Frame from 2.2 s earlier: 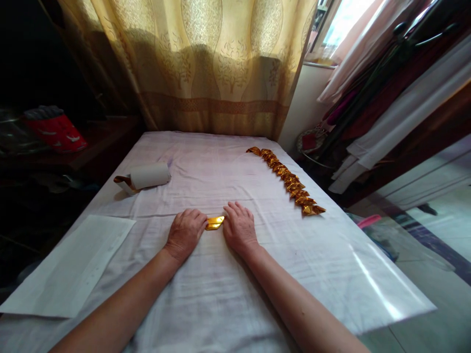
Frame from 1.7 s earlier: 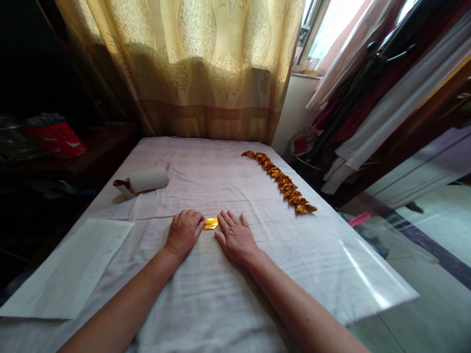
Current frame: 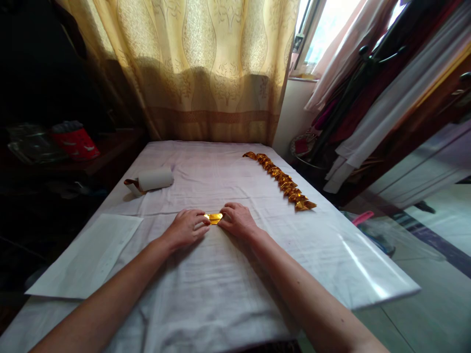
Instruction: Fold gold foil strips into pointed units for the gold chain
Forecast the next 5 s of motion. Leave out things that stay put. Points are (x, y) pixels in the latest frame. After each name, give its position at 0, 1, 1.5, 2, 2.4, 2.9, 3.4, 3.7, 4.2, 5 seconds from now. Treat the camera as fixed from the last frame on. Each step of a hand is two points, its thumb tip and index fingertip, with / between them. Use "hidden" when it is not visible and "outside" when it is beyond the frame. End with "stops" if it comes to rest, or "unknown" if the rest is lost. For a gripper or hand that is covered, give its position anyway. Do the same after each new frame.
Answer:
small folded gold foil unit: (214, 219) (213, 188) (211, 186) stops
left hand: (206, 226)/(209, 224) (206, 190)/(205, 193) (205, 190)/(204, 188) (203, 193)/(203, 188) (200, 191)/(202, 191) (200, 191)/(202, 191) (199, 192)/(202, 191) (199, 192)/(203, 193) stops
right hand: (219, 221)/(220, 213) (220, 191)/(216, 191) (218, 191)/(216, 188) (217, 190)/(214, 189) stops

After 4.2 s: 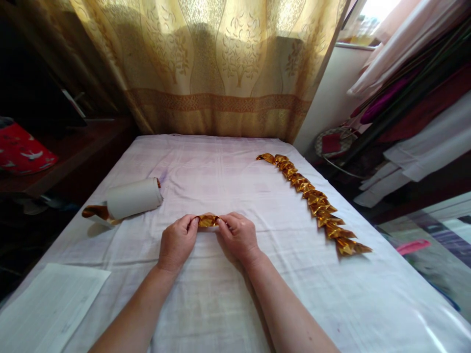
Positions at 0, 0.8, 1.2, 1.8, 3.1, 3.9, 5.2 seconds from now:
small folded gold foil unit: (208, 222) (210, 222) (210, 224) (212, 221) (264, 164) (268, 165) (268, 165)
left hand: (195, 219)/(198, 220) (197, 220)/(199, 226) (198, 222)/(200, 228) (200, 220)/(200, 227) (198, 218)/(199, 227) (191, 214)/(193, 224) (139, 208)/(131, 191)
right hand: (220, 220)/(215, 223) (223, 218)/(218, 221) (223, 219)/(218, 223) (225, 217)/(220, 221) (264, 162)/(263, 157) (247, 172)/(241, 169) (234, 221)/(227, 217)

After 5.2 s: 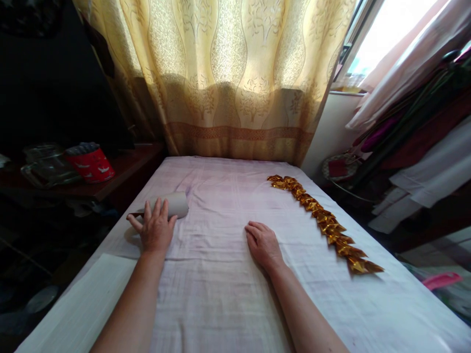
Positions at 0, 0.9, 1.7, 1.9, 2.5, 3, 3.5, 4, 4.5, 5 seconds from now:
gold foil sheet with white backing: (166, 205) (230, 228) (230, 247) (231, 242) (241, 247) (236, 253) (236, 251) (236, 252) (235, 248) (235, 243)
left hand: (171, 213)/(167, 200) (229, 232)/(230, 233) (237, 253)/(237, 237) (240, 263)/(239, 249) (236, 250)/(231, 264) (227, 245)/(228, 238) (227, 245)/(225, 242) (226, 244)/(225, 242) (229, 238)/(225, 235) (228, 231)/(222, 236)
right hand: (249, 232)/(243, 228) (260, 228)/(255, 221) (242, 264)/(239, 248) (242, 260)/(240, 250) (252, 250)/(247, 253) (250, 248)/(246, 252) (248, 245)/(246, 241) (249, 246)/(244, 240) (251, 246)/(247, 245) (251, 238)/(250, 242)

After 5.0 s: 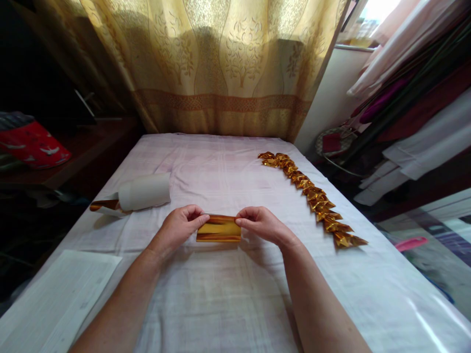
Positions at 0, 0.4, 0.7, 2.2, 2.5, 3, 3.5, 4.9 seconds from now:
left hand: (210, 217)/(204, 222) (210, 217)/(204, 223) (210, 218)/(204, 225) (216, 235)/(210, 231) (215, 234)/(210, 231) (215, 239)/(209, 230) (214, 242)/(209, 231) (219, 244)/(210, 232)
right hand: (236, 222)/(235, 226) (237, 219)/(235, 223) (237, 219)/(237, 225) (236, 222)/(232, 224) (225, 225)/(220, 226) (222, 239)/(221, 235) (230, 243)/(229, 236) unknown

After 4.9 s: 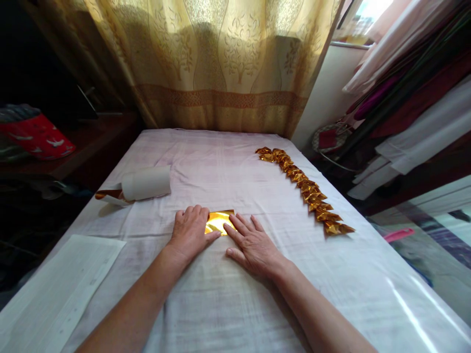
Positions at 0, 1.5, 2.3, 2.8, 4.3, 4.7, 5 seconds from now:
left hand: (217, 231)/(209, 220) (199, 234)/(203, 225) (206, 236)/(208, 228) (215, 235)/(215, 232) (208, 229)/(201, 237) stops

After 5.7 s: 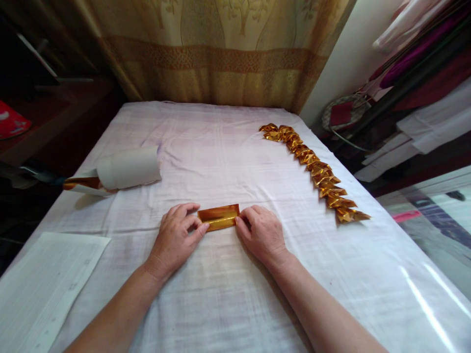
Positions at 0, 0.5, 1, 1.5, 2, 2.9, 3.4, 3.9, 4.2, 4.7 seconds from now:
gold foil sheet with white backing: (219, 218) (218, 217) (218, 217) (219, 216) (220, 216) (219, 217) (217, 217) (219, 215) (218, 215) (227, 206)
left hand: (204, 222)/(200, 231) (204, 222)/(199, 232) (203, 224)/(198, 228) (203, 224)/(199, 225) (212, 229)/(215, 226) (206, 251)/(212, 229) (205, 251)/(213, 228) (203, 249)/(212, 227) (203, 248)/(211, 227) (207, 247)/(214, 227)
right hand: (239, 217)/(242, 224) (238, 216)/(242, 223) (238, 217)/(238, 217) (222, 220)/(238, 216) (238, 216)/(241, 219) (242, 215)/(241, 217) (226, 245)/(221, 222) (244, 220)/(237, 207) (240, 217)/(234, 206) (247, 212)/(243, 196)

